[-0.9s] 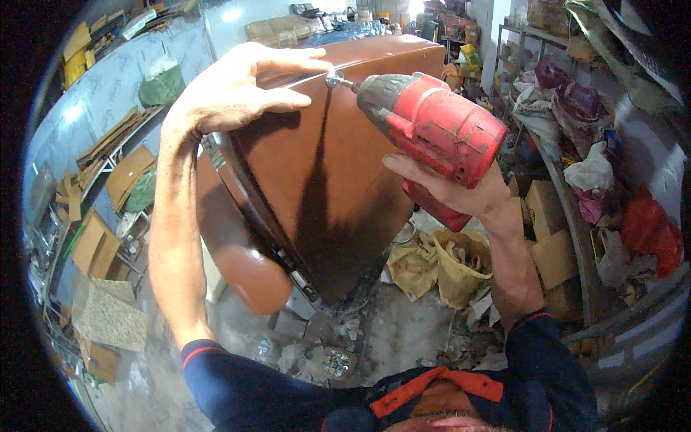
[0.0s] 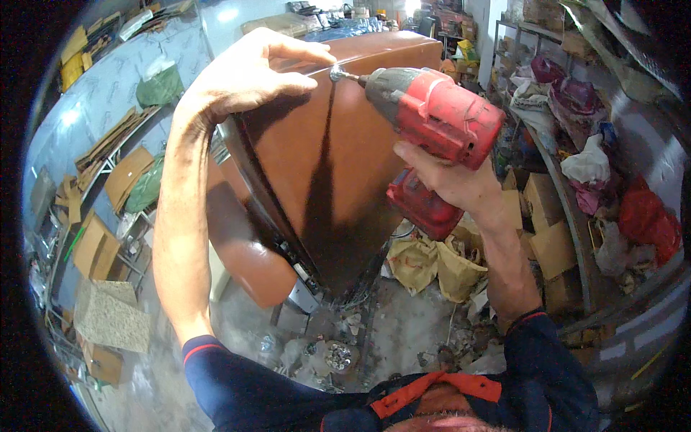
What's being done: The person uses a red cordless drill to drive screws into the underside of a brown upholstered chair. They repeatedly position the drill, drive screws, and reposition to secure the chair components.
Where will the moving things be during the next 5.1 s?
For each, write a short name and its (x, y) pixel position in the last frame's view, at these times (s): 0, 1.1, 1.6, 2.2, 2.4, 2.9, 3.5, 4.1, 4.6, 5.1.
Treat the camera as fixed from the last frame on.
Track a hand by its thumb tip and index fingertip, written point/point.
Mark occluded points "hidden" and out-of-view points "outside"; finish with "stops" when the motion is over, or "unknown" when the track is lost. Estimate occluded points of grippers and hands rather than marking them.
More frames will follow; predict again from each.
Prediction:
red cordless drill: (437, 121) (448, 108) (453, 106) (448, 108) (445, 109) (442, 109) (439, 113) (433, 115) (429, 120) (469, 230)
silver screw with washer: (337, 73) (337, 64) (336, 65) (334, 67) (334, 66) (334, 66) (334, 67) (339, 68) (354, 64) (358, 66)
right hand: (400, 147)/(411, 134) (408, 137)/(417, 136) (413, 137)/(419, 134) (407, 137)/(418, 137) (408, 136)/(416, 129) (405, 138)/(419, 140) (401, 131)/(413, 125) (402, 151)/(416, 114) (402, 151)/(415, 115) (452, 252)/(456, 249)

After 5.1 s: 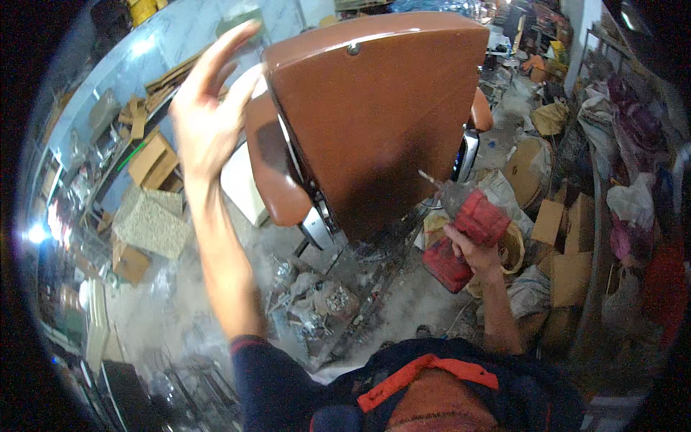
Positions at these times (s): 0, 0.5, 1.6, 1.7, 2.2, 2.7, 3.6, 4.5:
red cordless drill: (472, 218) (448, 271) (437, 320) (436, 316) (415, 299) (400, 281) (394, 297) (391, 316)
silver screw with washer: hidden hidden hidden hidden hidden (326, 243) (332, 262) (349, 266)
left hand: (258, 74)/(245, 35) (305, 352)/(303, 351) (349, 301)/(349, 294) (350, 301)/(350, 295) (340, 297)/(338, 296) (317, 244)/(324, 239) (320, 260)/(330, 259) (340, 263)/(348, 262)
right hand: (448, 233)/(454, 232) (431, 280)/(434, 281) (424, 330)/(430, 326) (422, 325)/(427, 320) (407, 315)/(410, 303) (371, 298)/(383, 278) (373, 314)/(374, 299) (374, 326)/(381, 317)

